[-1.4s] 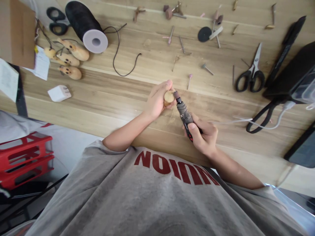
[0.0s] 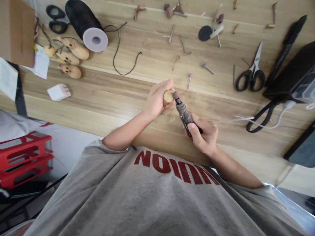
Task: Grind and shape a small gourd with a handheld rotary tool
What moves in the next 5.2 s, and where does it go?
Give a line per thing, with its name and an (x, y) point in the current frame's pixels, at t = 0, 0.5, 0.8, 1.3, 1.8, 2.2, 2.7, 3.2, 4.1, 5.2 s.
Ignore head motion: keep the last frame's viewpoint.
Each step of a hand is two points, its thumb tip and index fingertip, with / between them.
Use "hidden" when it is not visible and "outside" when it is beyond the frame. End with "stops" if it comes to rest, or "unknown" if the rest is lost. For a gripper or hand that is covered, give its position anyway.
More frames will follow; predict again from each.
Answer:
left hand: (169, 69)/(170, 99) (173, 72)/(168, 100) (176, 75)/(168, 100) (175, 73)/(168, 100) (174, 72)/(168, 99) (176, 74)/(168, 100) (176, 77)/(167, 99) (172, 71)/(170, 96) (166, 72)/(178, 95) (159, 73)/(173, 97)
right hand: (188, 124)/(179, 123) (187, 125)/(178, 118) (187, 125)/(178, 122) (187, 124)/(178, 123) (187, 125)/(178, 122) (187, 125)/(178, 119) (187, 125)/(177, 122) (190, 123)/(180, 120) (189, 122)/(180, 115) (187, 123)/(179, 119)

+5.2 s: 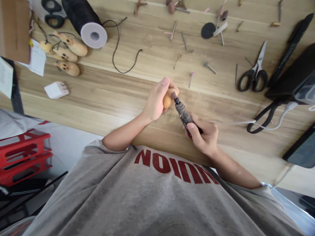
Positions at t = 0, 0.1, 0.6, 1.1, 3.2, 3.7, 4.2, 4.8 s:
left hand: (161, 72)/(175, 96) (160, 71)/(175, 95) (156, 70)/(176, 95) (159, 69)/(176, 94) (166, 76)/(172, 96) unknown

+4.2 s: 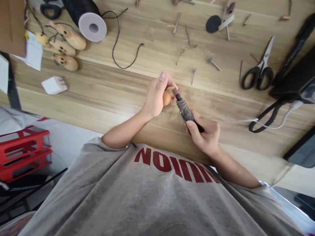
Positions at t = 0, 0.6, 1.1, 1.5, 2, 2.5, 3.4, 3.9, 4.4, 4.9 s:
small tan gourd: (167, 97) (166, 96) (167, 96) (167, 96) (167, 96) (159, 97) (157, 97) stops
black handheld rotary tool: (187, 115) (187, 114) (185, 116) (185, 116) (185, 117) (185, 117) (181, 121) stops
left hand: (157, 65)/(172, 93) (142, 65)/(173, 94) (146, 61)/(173, 93) (147, 61)/(173, 93) (149, 59)/(173, 94) (170, 54)/(168, 99) (168, 57)/(168, 103) (170, 57)/(168, 104) (173, 58)/(165, 105) (178, 69)/(164, 106)
right hand: (187, 122)/(182, 120) (188, 122)/(181, 117) (186, 124)/(180, 117) (187, 123)/(180, 116) (187, 123)/(180, 117) (186, 124)/(180, 121) (183, 127)/(178, 125) stops

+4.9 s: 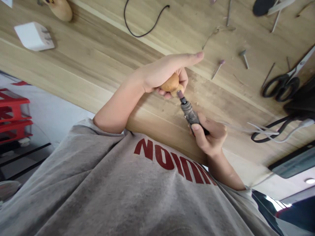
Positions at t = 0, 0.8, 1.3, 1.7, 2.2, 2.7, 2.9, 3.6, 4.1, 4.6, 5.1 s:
left hand: (212, 51)/(179, 96) (208, 58)/(179, 97) (215, 51)/(179, 98) (217, 50)/(179, 98) (203, 62)/(179, 98) (214, 54)/(179, 98) (209, 63)/(179, 98) (206, 62)/(179, 97) (202, 65)/(179, 99) (202, 65)/(178, 98) (204, 61)/(179, 97)

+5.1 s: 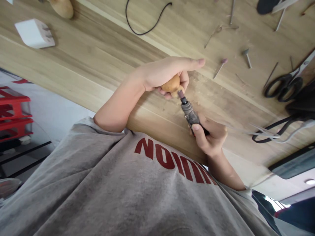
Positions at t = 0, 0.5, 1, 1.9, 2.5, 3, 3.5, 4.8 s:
small tan gourd: (172, 85) (173, 84) (174, 83) (177, 35) (214, 21) (214, 15) hidden (207, 22)
black handheld rotary tool: (192, 117) (190, 119) (206, 112) (273, 74) (235, 69) (223, 72) (220, 74) (220, 75)
left hand: (206, 60)/(180, 96) (216, 57)/(180, 97) (206, 57)/(182, 92) (212, 25)/(196, 13) outside/(229, 7) outside/(228, 2) unknown
right hand: (193, 125)/(185, 118) (193, 125)/(185, 124) (209, 120)/(196, 125) (308, 60)/(253, 73) (228, 82)/(217, 74) (218, 86)/(217, 62) (220, 85)/(217, 62) (221, 84)/(215, 64)

